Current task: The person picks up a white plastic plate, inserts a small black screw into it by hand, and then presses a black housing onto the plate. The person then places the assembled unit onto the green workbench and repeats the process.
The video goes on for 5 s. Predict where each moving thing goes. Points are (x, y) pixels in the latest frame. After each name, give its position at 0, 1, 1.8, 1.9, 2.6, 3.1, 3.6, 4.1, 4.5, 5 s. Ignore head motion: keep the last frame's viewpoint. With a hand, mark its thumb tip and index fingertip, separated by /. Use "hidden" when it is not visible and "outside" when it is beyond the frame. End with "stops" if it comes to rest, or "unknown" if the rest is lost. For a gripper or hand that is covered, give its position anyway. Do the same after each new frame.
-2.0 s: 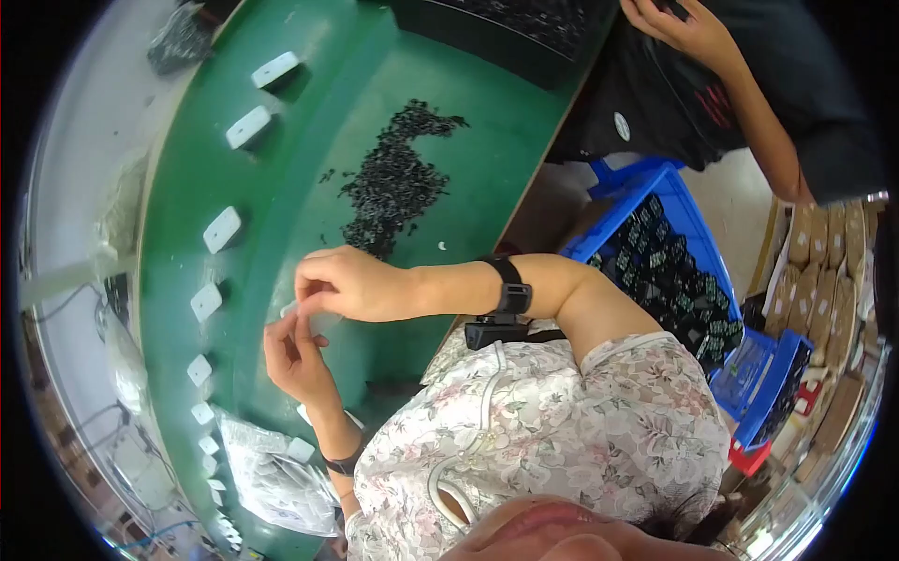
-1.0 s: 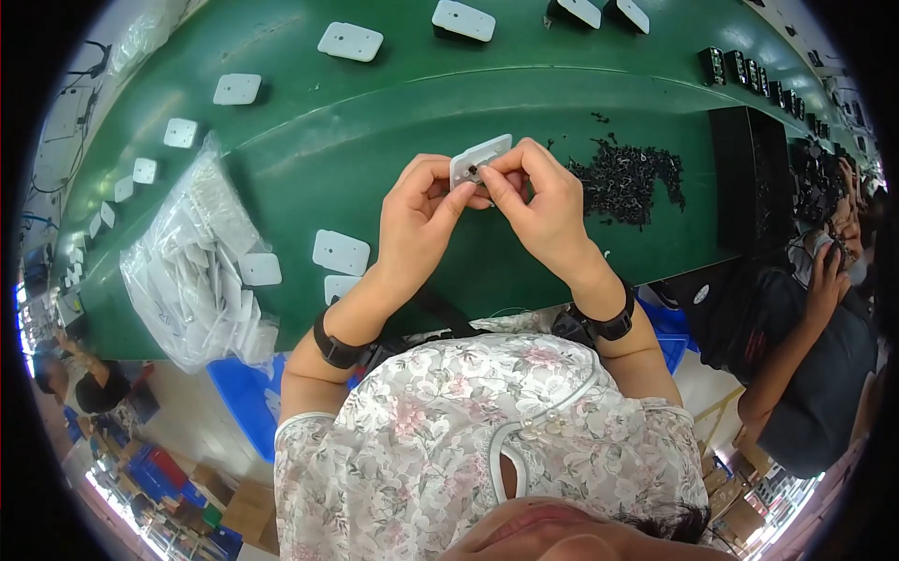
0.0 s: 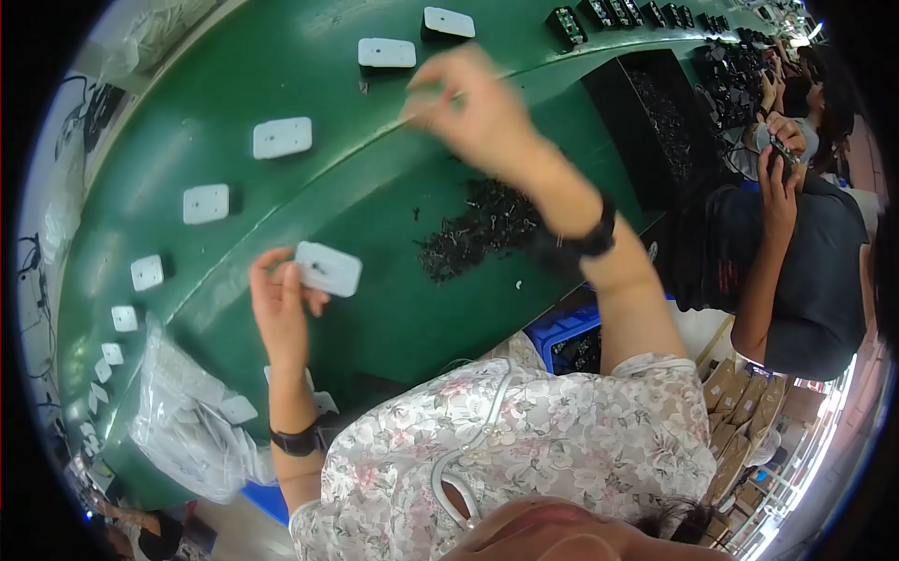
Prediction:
white plastic plate: (327, 268) (333, 247) (334, 234) (334, 233) (524, 27) (498, 20) stops
white plastic plate: (267, 405) (267, 405) (267, 405) (267, 405) (267, 405) (287, 389) (277, 352) (345, 311) (350, 311) (338, 291)
black housing: (566, 27) (357, 212) (343, 238) (325, 222) (528, 12) (485, 32) stops
small black screw: (319, 268) (340, 240) hidden hidden hidden hidden hidden hidden hidden hidden
left hand: (290, 263)/(294, 248) (321, 268)/(305, 229) (335, 254)/(319, 215) (329, 237)/(305, 202) (248, 348)/(241, 332) (276, 398)/(277, 363) (281, 332)/(280, 314) (347, 282)/(341, 259) (366, 274)/(368, 268) (359, 278)/(356, 263)
right hand: (407, 116)/(425, 79) (397, 199)/(381, 168) (359, 226)/(329, 205) (340, 198)/(325, 171) (526, 12)/outside outside (498, 140)/(497, 128) (461, 169)/(463, 164) (383, 269)/(382, 261) (375, 268)/(377, 261)

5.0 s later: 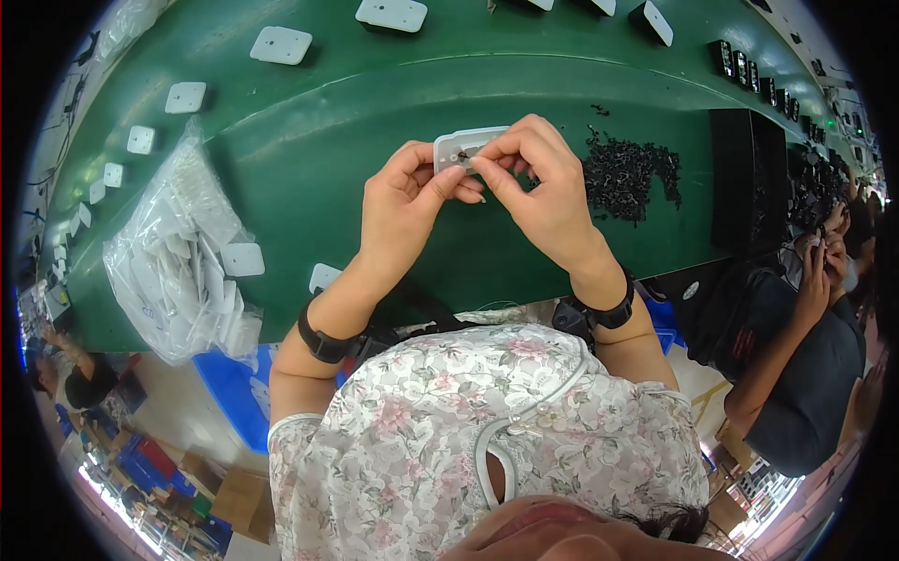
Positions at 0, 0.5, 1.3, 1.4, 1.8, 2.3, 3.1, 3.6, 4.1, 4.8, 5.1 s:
white plastic plate: (469, 150) (463, 154) (354, 179) (360, 177) (400, 156) (411, 161) (449, 166) (441, 133) (450, 176) (449, 189) (439, 174)
black housing: hidden hidden (761, 71) (758, 67) (652, 78) (448, 133) (462, 141) (451, 105) (457, 148) (451, 151) (413, 151)
small black screw: (464, 154) (460, 160) (325, 174) (329, 175) (371, 150) hidden hidden hidden hidden hidden hidden
left hand: (456, 168)/(458, 154) (448, 166)/(449, 164) (306, 144)/(310, 138) (312, 149)/(305, 133) (378, 173)/(357, 126) (381, 164)/(395, 112) (413, 154)/(428, 115) (438, 136)/(434, 100) (446, 171)/(440, 131) (442, 170)/(437, 148) (426, 154)/(431, 147)
right hand: (482, 163)/(489, 157) (488, 153)/(507, 134) (740, 36)/(750, 33) (732, 39)/(740, 36) (649, 82)/(669, 67) (468, 150)/(458, 114) (458, 144)/(451, 110) (483, 132)/(476, 82) (473, 168)/(477, 125) (470, 170)/(470, 142) (459, 163)/(458, 132)

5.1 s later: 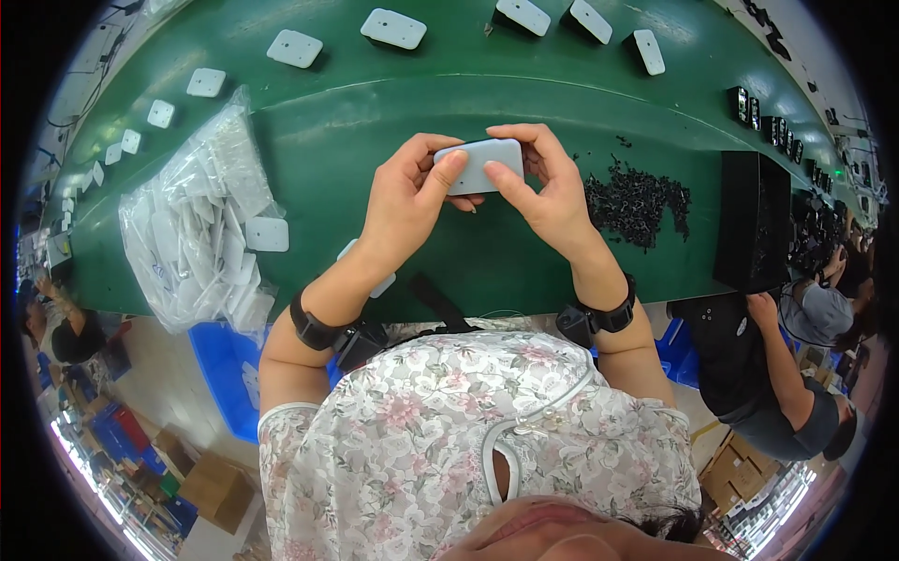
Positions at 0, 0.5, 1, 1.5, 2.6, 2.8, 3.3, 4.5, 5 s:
white plastic plate: (479, 165) (419, 34) outside (444, 5) outside outside stops
white plastic plate: (367, 269) (367, 269) (367, 269) (367, 269) (371, 261) (436, 243) (590, 164) (533, 138) (481, 159)
black housing: (449, 149) (445, 95) (441, 43) outside hidden hidden hidden hidden hidden
left hand: (462, 152)/(466, 149) (402, 37)/(402, 26) outside (446, 70)/(434, 65) (365, 276)/(370, 242) (406, 243)/(421, 232) (566, 156)/(559, 154) (493, 121)/(502, 130) (451, 152)/(458, 152)
right hand: (492, 166)/(493, 138) (531, 134)/(533, 89) (582, 156)/(567, 148) (460, 14)/outside (668, 183)/(686, 168) (667, 205)/(682, 191) (764, 203)/(767, 195) (700, 150)/(696, 152) (671, 157)/(672, 163)

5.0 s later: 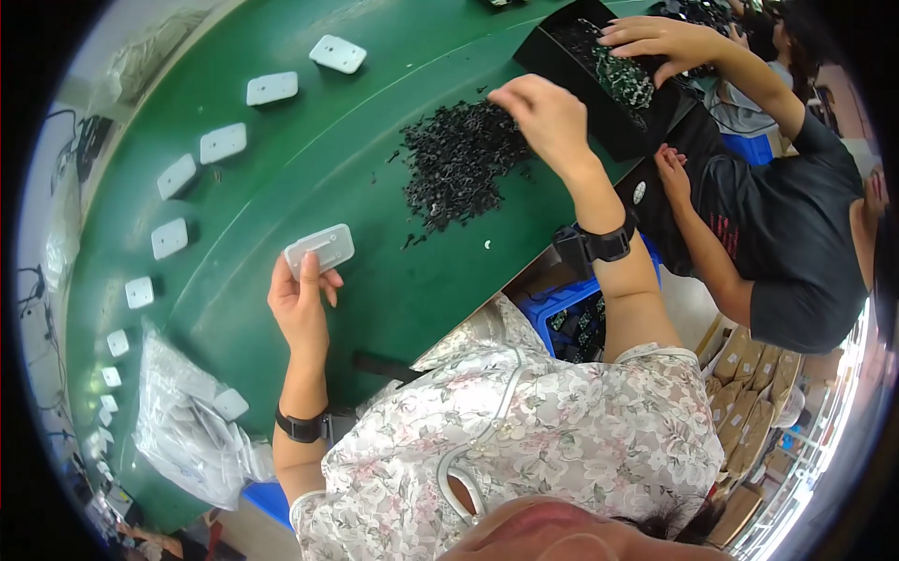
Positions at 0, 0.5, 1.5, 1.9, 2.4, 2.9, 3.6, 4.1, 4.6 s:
white plastic plate: (319, 251) (297, 291) (272, 316) (268, 320) (271, 312) (276, 303) (281, 318) (268, 302) (262, 315)
black housing: hidden hidden hidden hidden hidden hidden (475, 0) (475, 0) (388, 43)
small black screw: hidden hidden (327, 275) (318, 271) (324, 272) (317, 271) (289, 285) (273, 293) (271, 300)
left hand: (308, 252)/(318, 244) (293, 280)/(307, 266) (317, 281)/(314, 263) (316, 283)/(313, 271) (313, 291)/(314, 274) (315, 280)/(312, 267) (314, 285)/(317, 282) (251, 291)/(256, 282) (298, 305)/(250, 297)
right hand: (497, 92)/(505, 95) (481, 119)/(492, 110) (328, 264)/(323, 241) (323, 269)/(317, 255) (329, 270)/(329, 262) (332, 269)/(334, 264) (327, 275)/(327, 255) (384, 28)/outside (389, 40)/(398, 20)

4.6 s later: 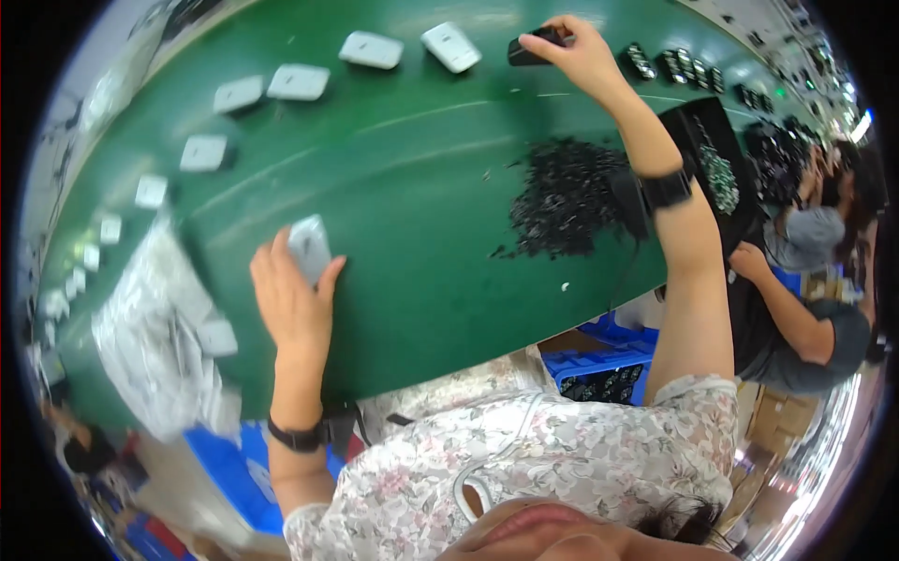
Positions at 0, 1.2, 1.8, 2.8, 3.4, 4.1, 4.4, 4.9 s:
white plastic plate: (309, 247) hidden (391, 151) hidden hidden (486, 41) stops
white plastic plate: (216, 337) (216, 337) (216, 337) (209, 314) (370, 217) (384, 232) (380, 215) (383, 210)
black housing: (537, 49) (363, 226) (354, 135) hidden hidden (473, 53) stops
small black screw: hidden hidden hidden hidden (487, 154) (392, 223) (393, 222) hidden
left hand: (333, 259)/(287, 227) (342, 269)/(344, 225) (384, 228)/(370, 203) (213, 330)/(203, 307) (363, 216)/(358, 196) (385, 234)/(390, 222) (381, 230)/(376, 207) (372, 236)/(370, 231)
right hand: (533, 48)/(546, 34) (397, 229)/(357, 204) (403, 146)/(381, 95) (524, 110)/(523, 96) (501, 147)/(496, 139) (405, 224)/(404, 215) (413, 222)/(418, 218) (389, 226)/(400, 218)

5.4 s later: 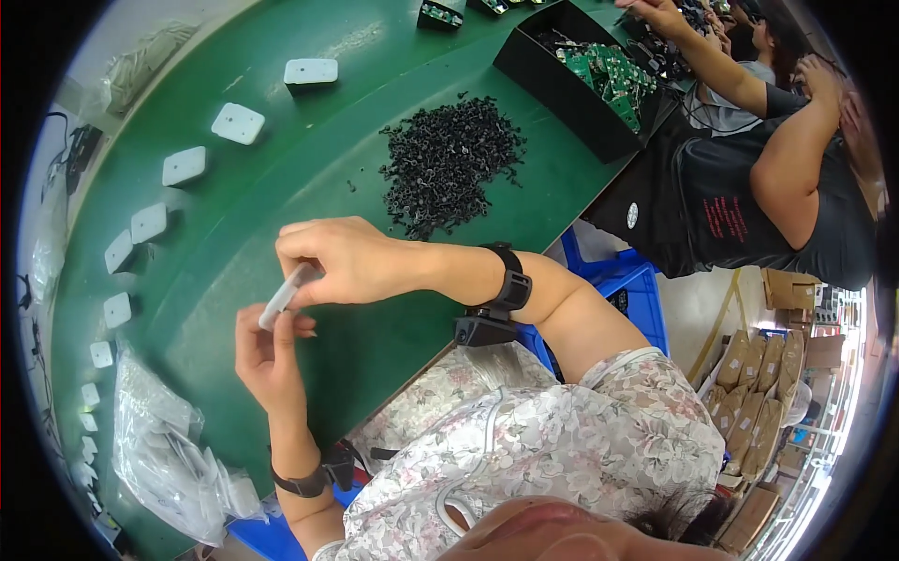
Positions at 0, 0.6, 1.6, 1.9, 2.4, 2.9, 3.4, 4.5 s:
white plastic plate: (285, 295) (256, 327) (276, 314) (274, 305) (271, 291) (268, 276) (335, 74) (349, 46)
black housing: (440, 15) (440, 15) (252, 316) (265, 319) (268, 316) (236, 275) (316, 61) (347, 61)
left hand: (283, 313)/(283, 310) (225, 319)/(229, 311) (262, 332)/(238, 296) (267, 338)/(261, 297) (276, 332)/(260, 298) (262, 300)/(270, 282) (227, 410)/(212, 406) (239, 372)/(239, 356)
right hand: (296, 304)/(305, 274) (392, 28)/outside (293, 289)/(257, 280) (301, 297)/(267, 291) (300, 296)/(264, 290) (261, 285)/(242, 251) (337, 70)/(308, 48) (400, 102)/(398, 91)

